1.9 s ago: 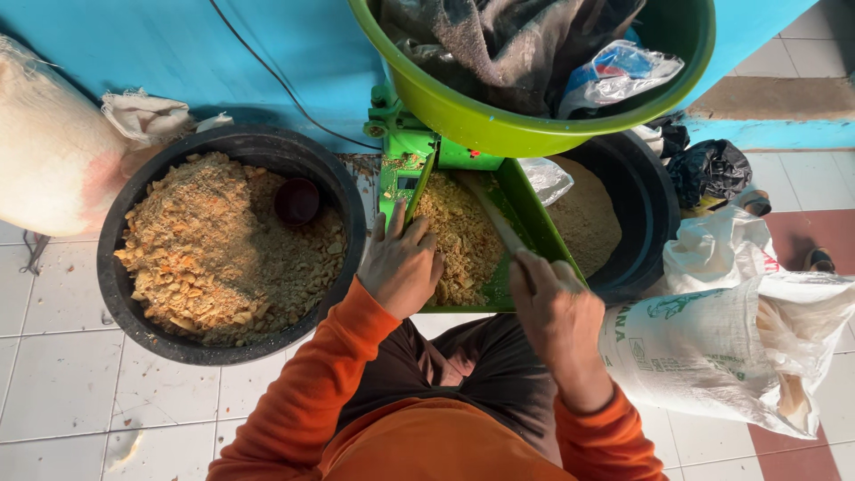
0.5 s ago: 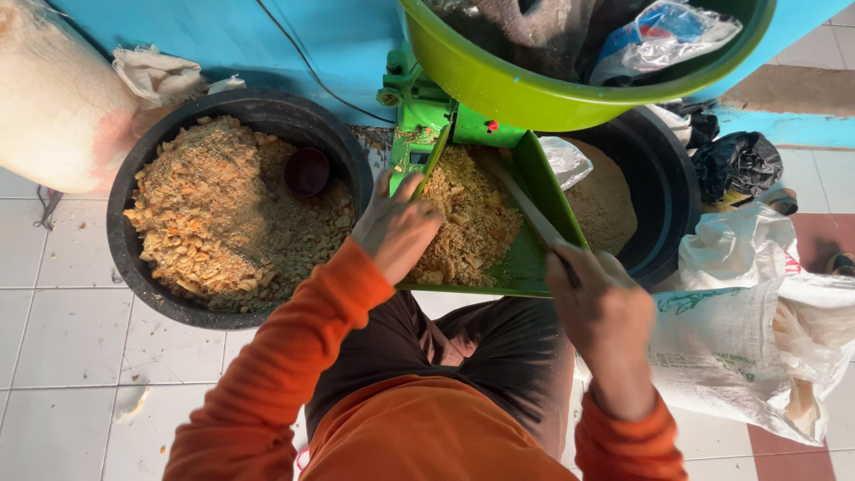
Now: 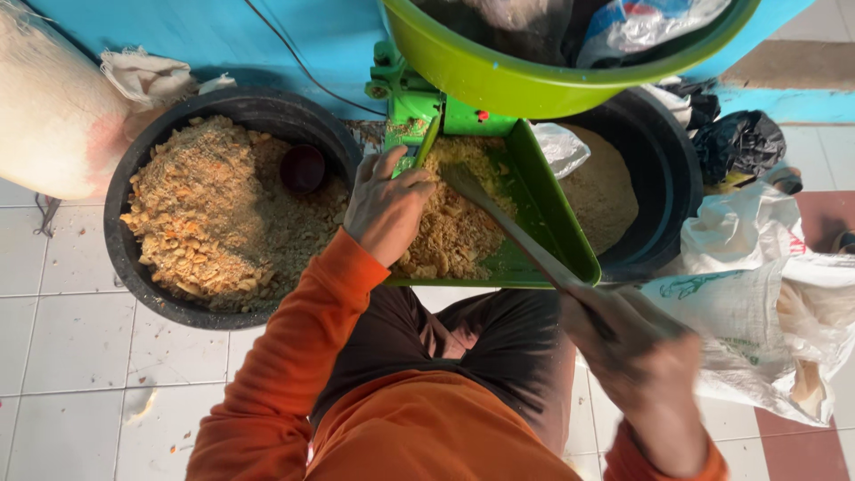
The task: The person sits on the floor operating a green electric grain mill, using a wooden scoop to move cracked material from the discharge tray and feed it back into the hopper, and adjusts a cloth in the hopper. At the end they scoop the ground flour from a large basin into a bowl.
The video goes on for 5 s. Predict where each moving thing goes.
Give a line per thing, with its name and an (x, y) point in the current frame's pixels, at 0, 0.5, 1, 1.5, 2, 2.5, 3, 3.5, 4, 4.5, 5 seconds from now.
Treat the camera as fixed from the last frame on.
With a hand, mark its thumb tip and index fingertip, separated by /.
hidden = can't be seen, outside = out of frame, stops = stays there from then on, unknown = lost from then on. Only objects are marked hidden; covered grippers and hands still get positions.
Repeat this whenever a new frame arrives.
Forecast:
long wooden spatula: (521, 240) (572, 243) (558, 246) (591, 264) (600, 266) (579, 244) (581, 244) (552, 217) (537, 220) (574, 247) (568, 236)
left hand: (413, 199)/(425, 189) (430, 198)/(422, 196) (424, 170)/(417, 167) (441, 163)/(434, 166) (442, 169)/(443, 169) (436, 165)/(450, 151) (433, 179)/(450, 174) (442, 219)/(436, 219) (448, 199)/(464, 175) (494, 160)/(481, 100) (481, 166)/(486, 148)
right hand: (570, 297)/(579, 281) (634, 312)/(643, 298) (621, 312)/(628, 296) (671, 339)/(680, 316) (675, 342)/(683, 320) (648, 308)/(658, 290) (656, 301)/(679, 291) (598, 259)/(626, 268) (583, 281)/(617, 255) (557, 133)/(496, 114) (454, 204)/(449, 177)

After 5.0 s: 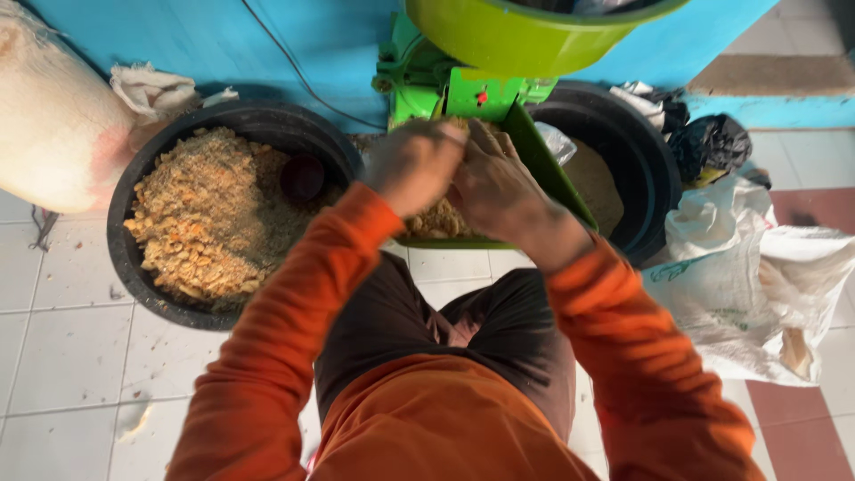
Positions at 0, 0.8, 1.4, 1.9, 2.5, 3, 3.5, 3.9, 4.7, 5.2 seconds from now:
long wooden spatula: (564, 211) (553, 196) (517, 187) (538, 178) (529, 201) (537, 194) stops
left hand: (482, 145)/(485, 133) (453, 191)/(455, 168) (451, 201)/(450, 185) (451, 202)/(452, 184) (437, 152)/(429, 119) (388, 107)/(372, 69) (335, 77)/(296, 49) (331, 62)/(294, 45) (648, 378)/(676, 337) (649, 471)/(680, 450)
right hand: (456, 190)/(450, 166) (608, 246)/(611, 230) (557, 216)/(564, 212) (567, 217)/(572, 209) (570, 265)/(577, 244) (436, 200)/(437, 187) (364, 255)/(374, 236) (401, 272)/(396, 259) (500, 288)/(480, 296) (463, 346)/(459, 358)

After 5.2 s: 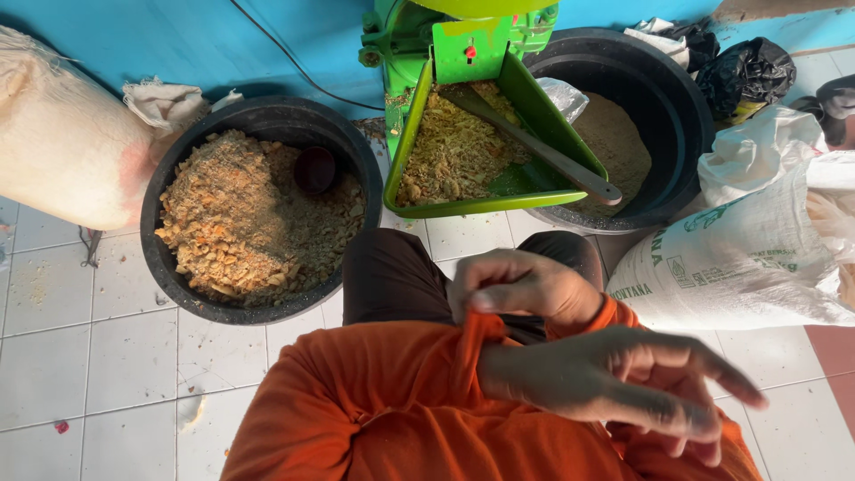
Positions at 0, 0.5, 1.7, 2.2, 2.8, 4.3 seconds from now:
long wooden spatula: (529, 142) (529, 142) (544, 141) (502, 136) (553, 158) (492, 135)
left hand: (680, 422)/(715, 399) (522, 228)/(529, 207) (429, 180)/(437, 184) (432, 172)/(429, 182) (452, 95)/(453, 101) (436, 160)/(435, 152)
right hand: (473, 311)/(472, 324) (574, 190)/(587, 166) (583, 170)/(590, 165) (534, 164)/(540, 156) (610, 195)/(614, 180) (518, 169)/(526, 159)

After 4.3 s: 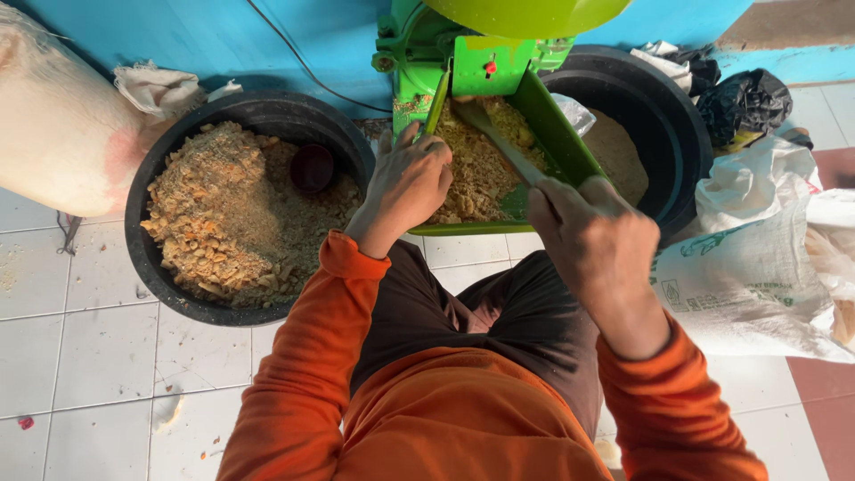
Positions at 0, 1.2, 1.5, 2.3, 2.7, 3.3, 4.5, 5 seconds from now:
long wooden spatula: (513, 156) (515, 152) (560, 166) (563, 163) (560, 137) (533, 149) (535, 161) (582, 189)
left hand: (443, 170)/(442, 162) (446, 171)/(444, 161) (459, 172)/(454, 168) (428, 187)/(422, 195) (423, 188)/(413, 201) (437, 181)/(430, 187) (417, 199)/(410, 208) (455, 123)/(450, 128)
right hand: (534, 190)/(542, 180) (541, 189)/(549, 178) (611, 197)/(618, 197) (608, 197)/(619, 200) (594, 148)/(611, 167) (564, 190)/(575, 180) (561, 190)/(570, 186) (627, 232)/(637, 226)

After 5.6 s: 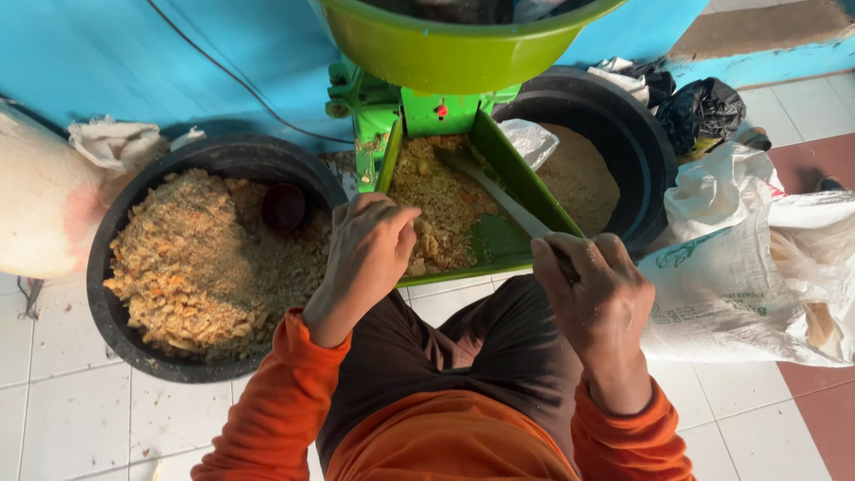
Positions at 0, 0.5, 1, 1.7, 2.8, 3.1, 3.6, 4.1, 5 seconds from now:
long wooden spatula: (510, 207) (485, 205) (508, 206) (538, 229) (508, 200) (511, 204) (491, 198) (509, 187) (523, 196)
left hand: (410, 227)/(416, 215) (418, 236)/(420, 228) (418, 235)/(421, 228) (425, 153)/(421, 165) (431, 203)/(430, 167) (426, 225)/(429, 203) (433, 229)/(434, 215) (435, 228)/(432, 225) (437, 226)/(436, 223)
right hand: (530, 238)/(543, 232) (517, 235)/(528, 226) (536, 242)/(550, 235) (577, 290)/(596, 278) (527, 238)/(541, 228) (538, 237)/(549, 232) (522, 235)/(532, 227) (541, 223)/(553, 215) (563, 218)/(577, 216)

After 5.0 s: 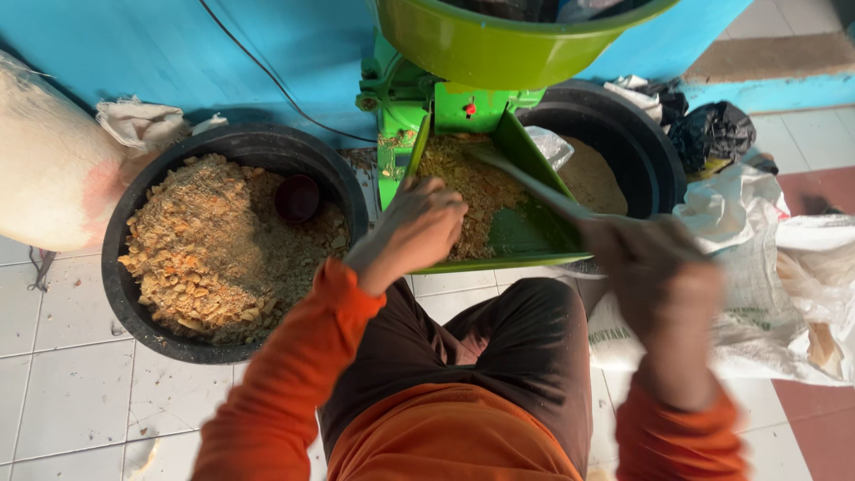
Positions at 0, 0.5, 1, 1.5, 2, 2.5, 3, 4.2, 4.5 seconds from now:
long wooden spatula: (545, 194) (552, 205) (519, 190) (519, 194) (548, 175) (555, 179) (561, 183) (560, 214) (533, 195)
left hand: (454, 222)/(453, 219) (445, 191)/(444, 193) (463, 193)/(440, 197) (449, 214)/(453, 204) (488, 215)/(485, 191) (473, 191)/(464, 201) (475, 230)/(472, 232) (454, 222)/(434, 228) (449, 225)/(439, 230)
right hand: (584, 217)/(597, 216) (583, 235)/(596, 229) (544, 223)/(555, 214) (552, 226)/(562, 226) (585, 195)/(597, 201) unknown

